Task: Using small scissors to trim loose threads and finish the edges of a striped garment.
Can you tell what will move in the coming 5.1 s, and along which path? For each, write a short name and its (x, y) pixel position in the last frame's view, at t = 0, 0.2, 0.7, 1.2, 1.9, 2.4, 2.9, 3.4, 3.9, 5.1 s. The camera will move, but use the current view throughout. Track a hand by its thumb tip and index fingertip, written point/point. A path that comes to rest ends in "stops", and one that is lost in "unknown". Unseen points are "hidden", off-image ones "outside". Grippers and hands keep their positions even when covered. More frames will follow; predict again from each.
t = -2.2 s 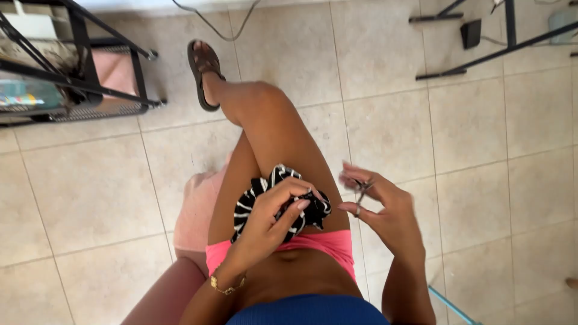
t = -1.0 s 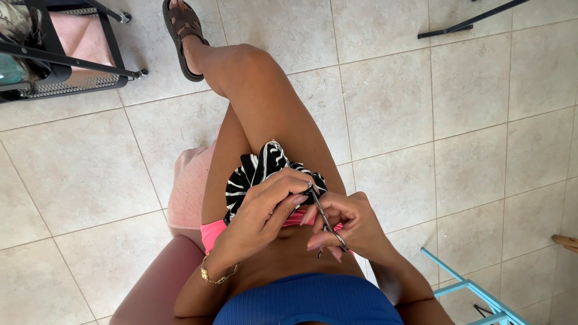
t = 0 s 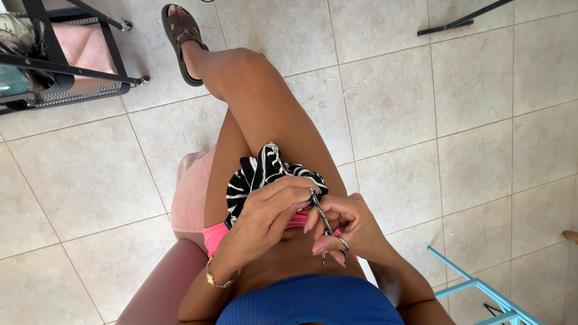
small metal scissors: (326, 222) (326, 223) (331, 223) (330, 226) (329, 228) (330, 226) (327, 225) (329, 227) (346, 215) (350, 188)
right hand: (310, 252)/(310, 230) (312, 254)/(311, 231) (326, 260)/(315, 233) (325, 260)/(316, 237) (315, 263)/(310, 235) (315, 261)/(311, 232) (308, 257)/(312, 233) (315, 260)/(313, 234) (322, 242)/(324, 227) (317, 203)/(321, 182)

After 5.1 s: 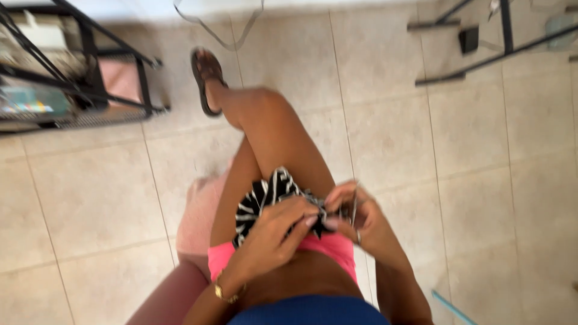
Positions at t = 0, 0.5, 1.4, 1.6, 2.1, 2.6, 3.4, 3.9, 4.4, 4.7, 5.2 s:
small metal scissors: (355, 210) (356, 215) (335, 255) stops
left hand: (313, 217)/(320, 218) (320, 229)/(315, 225) (305, 218)/(313, 222) (304, 220)/(313, 225) (308, 222)/(313, 232) (309, 221)/(314, 233) (309, 221)/(315, 232) (310, 223)/(322, 227) (310, 222)/(322, 232) stops
right hand: (325, 223)/(329, 203) (326, 222)/(329, 200) (338, 303)/(317, 265) (332, 293)/(317, 263) (314, 285)/(314, 255) (313, 285)/(317, 261) (316, 285)/(315, 260) (316, 280)/(316, 259) (325, 291)/(313, 261) (324, 288)/(314, 260) (322, 286)/(313, 259)

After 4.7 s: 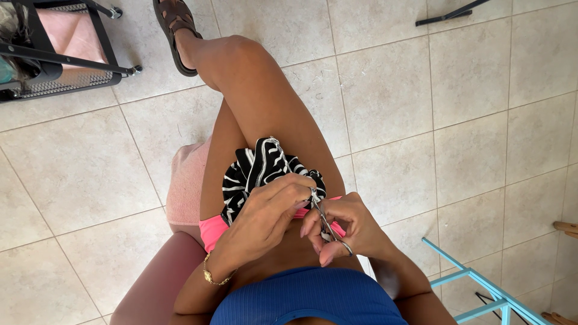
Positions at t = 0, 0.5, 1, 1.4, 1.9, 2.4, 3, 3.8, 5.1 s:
small metal scissors: (327, 225) (326, 224) (323, 222) (325, 224) (330, 224) (356, 220) (366, 185) (346, 173) (326, 226)
left hand: (299, 196)/(312, 205) (301, 196)/(311, 206) (299, 201)/(316, 204) (300, 201)/(317, 205) (297, 195)/(307, 205) (305, 201)/(312, 204) (292, 190)/(308, 196) (301, 194)/(305, 194) (296, 198)/(303, 191)
right hand: (316, 264)/(304, 234) (314, 262)/(304, 232) (300, 254)/(307, 234) (307, 263)/(309, 238) (316, 258)/(319, 239) (325, 242)/(330, 227) (328, 193)/(343, 187) (312, 175)/(320, 162) (317, 271)/(304, 241)

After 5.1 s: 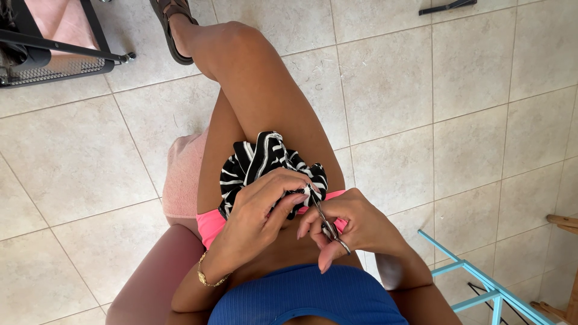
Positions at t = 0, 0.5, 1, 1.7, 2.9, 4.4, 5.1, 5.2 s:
left hand: (297, 194)/(305, 187) (300, 196)/(307, 190) (302, 195)/(309, 195) (302, 196)/(314, 192) (300, 198)/(318, 199) (306, 200)/(321, 204) (301, 199)/(318, 196) (301, 201)/(317, 197)
right hand: (318, 269)/(305, 237) (318, 266)/(304, 235) (305, 249)/(307, 236) (323, 267)/(310, 245) (325, 266)/(312, 245) (313, 255)/(311, 238) (324, 268)/(312, 248) (320, 271)/(310, 245)

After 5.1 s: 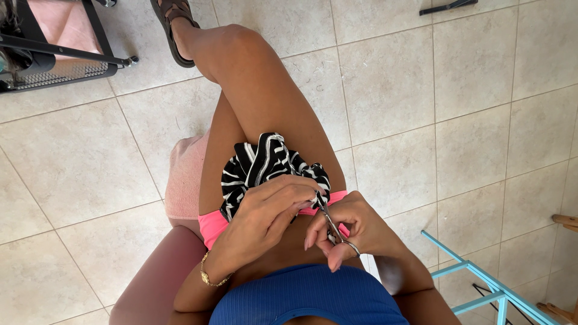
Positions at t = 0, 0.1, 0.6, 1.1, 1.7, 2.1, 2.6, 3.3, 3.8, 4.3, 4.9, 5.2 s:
black-and-white striped garment: (272, 172) (272, 172) (274, 173) (274, 173) (273, 172) (271, 176) (264, 182) (267, 178) (263, 176) (264, 184) (263, 181) (264, 188)
small metal scissors: (333, 226) (334, 227) (335, 227) (338, 232) (332, 223) (378, 189) (353, 177) (343, 180) (351, 180) (343, 181) (344, 192) (359, 198)
left hand: (300, 199)/(317, 196) (301, 200)/(316, 197) (303, 203)/(320, 204) (303, 204)/(319, 206) (301, 202)/(317, 204) (303, 199)/(315, 199) (294, 184)/(304, 184) (304, 188)/(309, 192) (293, 174)/(303, 173) (318, 208)/(303, 206) (301, 197)/(306, 196) (301, 215)/(308, 219)
right hand: (323, 267)/(312, 247) (320, 270)/(310, 245) (319, 270)/(312, 246) (326, 272)/(313, 252) (308, 252)/(315, 243) (332, 208)/(339, 163) (317, 178)/(330, 175) (307, 195)/(328, 184) (315, 190)/(326, 178) (311, 192)/(317, 195) (310, 196)/(317, 201) (319, 209)/(326, 210)

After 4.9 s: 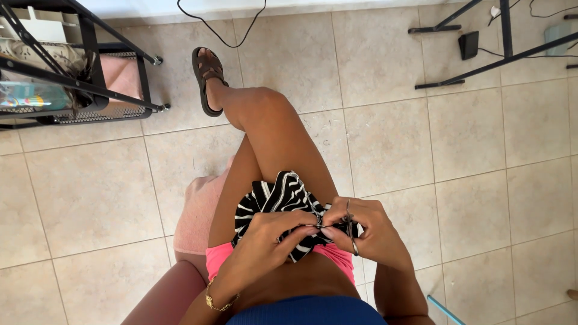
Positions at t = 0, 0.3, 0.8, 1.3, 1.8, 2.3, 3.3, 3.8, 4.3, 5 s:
small metal scissors: (350, 226) (363, 231) (350, 217) (361, 210) (381, 232) (334, 250) (330, 246) (333, 249) (334, 250) (358, 240)
left hand: (314, 227)/(318, 228) (314, 240)/(319, 246) (326, 254)/(330, 262) (311, 215)/(318, 217) (305, 211)/(314, 214) (302, 213)/(315, 216) (312, 220)/(318, 224) (313, 222)/(320, 227) (309, 222)/(320, 224) (319, 223)/(325, 224)
right hand: (321, 228)/(327, 233) (329, 238)/(334, 241) (323, 228)/(327, 221) (332, 223)/(339, 178) (353, 259)/(375, 195) (318, 287)/(316, 248) (314, 277)/(312, 247) (319, 282)/(317, 254) (321, 279)/(314, 252) (331, 259)/(338, 243)

